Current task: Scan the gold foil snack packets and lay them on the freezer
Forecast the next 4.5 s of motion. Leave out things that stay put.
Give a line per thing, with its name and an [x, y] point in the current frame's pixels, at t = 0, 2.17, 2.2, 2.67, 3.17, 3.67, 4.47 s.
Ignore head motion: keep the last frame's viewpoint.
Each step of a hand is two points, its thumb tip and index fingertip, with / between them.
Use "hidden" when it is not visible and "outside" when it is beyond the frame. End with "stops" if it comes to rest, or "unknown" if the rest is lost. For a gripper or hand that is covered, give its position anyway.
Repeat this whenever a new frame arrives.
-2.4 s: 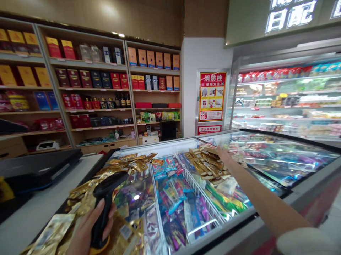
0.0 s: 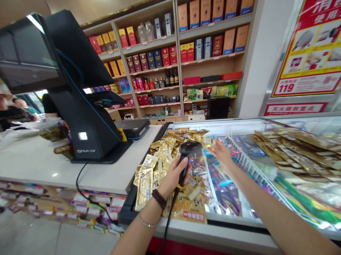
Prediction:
black handheld barcode scanner: [188, 157] [174, 152] [174, 152] [173, 152] [179, 152] [183, 155] [186, 156]
gold foil snack packet: hidden hidden hidden [195, 138] [199, 144] [210, 143] [209, 141]
left hand: [189, 157]/[191, 162] [177, 150]/[178, 159] [177, 149]/[178, 158] [176, 149]/[178, 157] [182, 151]/[182, 159] [187, 155]/[187, 160] [189, 157]/[188, 163]

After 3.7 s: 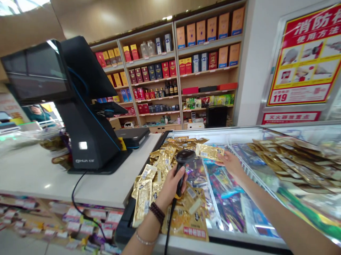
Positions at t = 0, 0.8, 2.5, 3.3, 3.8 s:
black handheld barcode scanner: [183, 165] [185, 166] [173, 161] [169, 159] [179, 162]
gold foil snack packet: [210, 152] [209, 151] [261, 147] hidden hidden
gold foil snack packet: hidden hidden hidden [183, 150] [198, 154]
left hand: [187, 166]/[187, 171] [188, 167]/[188, 173] [176, 160]/[176, 168] [173, 157]/[173, 165] [183, 163]/[184, 168]
right hand: [214, 154]/[216, 152] [212, 152]/[214, 151] [262, 140]/[258, 137] [183, 154]/[184, 147] [200, 153]/[202, 153]

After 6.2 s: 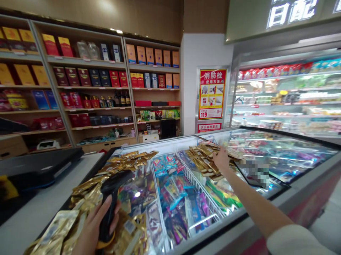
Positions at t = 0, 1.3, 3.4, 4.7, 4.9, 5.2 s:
black handheld barcode scanner: [111, 197] [99, 195] [121, 197] [110, 194] [104, 195] [100, 197]
gold foil snack packet: hidden [135, 181] [152, 172] hidden [194, 154] hidden
left hand: [116, 195]/[116, 212] [104, 191]/[108, 202] [120, 200]/[127, 204] [118, 194]/[117, 202] [109, 193]/[113, 202] [102, 195]/[109, 203]
right hand: [215, 152]/[217, 148] [136, 175]/[143, 173] [154, 170]/[156, 172] unknown

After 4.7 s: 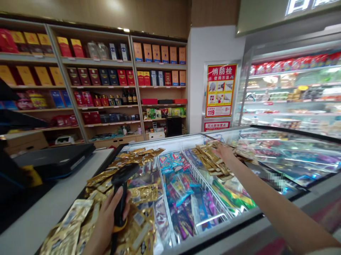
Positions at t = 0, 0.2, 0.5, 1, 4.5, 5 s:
black handheld barcode scanner: [121, 186] [116, 187] [112, 188] [118, 188] [105, 188] [118, 189]
gold foil snack packet: [144, 194] [144, 194] [144, 194] [142, 185] hidden hidden
gold foil snack packet: [140, 227] [140, 227] [140, 227] [140, 227] [140, 227] [152, 186]
left hand: [128, 187]/[127, 195] [120, 186]/[124, 194] [114, 186]/[120, 195] [121, 187]/[127, 189] [105, 186]/[115, 189] [121, 189]/[126, 195]

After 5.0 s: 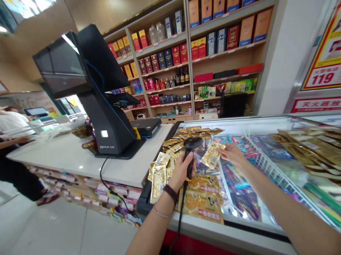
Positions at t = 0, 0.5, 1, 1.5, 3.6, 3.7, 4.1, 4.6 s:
gold foil snack packet: [215, 159] [221, 139] [221, 137] [222, 137] hidden hidden hidden hidden

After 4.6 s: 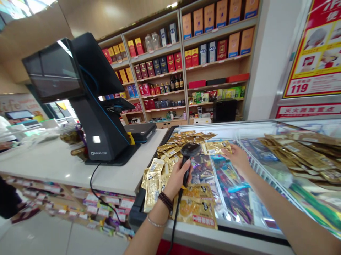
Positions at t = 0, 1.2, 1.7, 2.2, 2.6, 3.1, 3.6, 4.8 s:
black handheld barcode scanner: [188, 158] [192, 158] [190, 160] [186, 157] [183, 154] [173, 152] [172, 150] [184, 153]
gold foil snack packet: hidden [222, 144] [279, 137] [334, 142] hidden hidden hidden hidden
left hand: [192, 159]/[192, 164] [194, 161]/[194, 166] [195, 162]/[191, 171] unknown

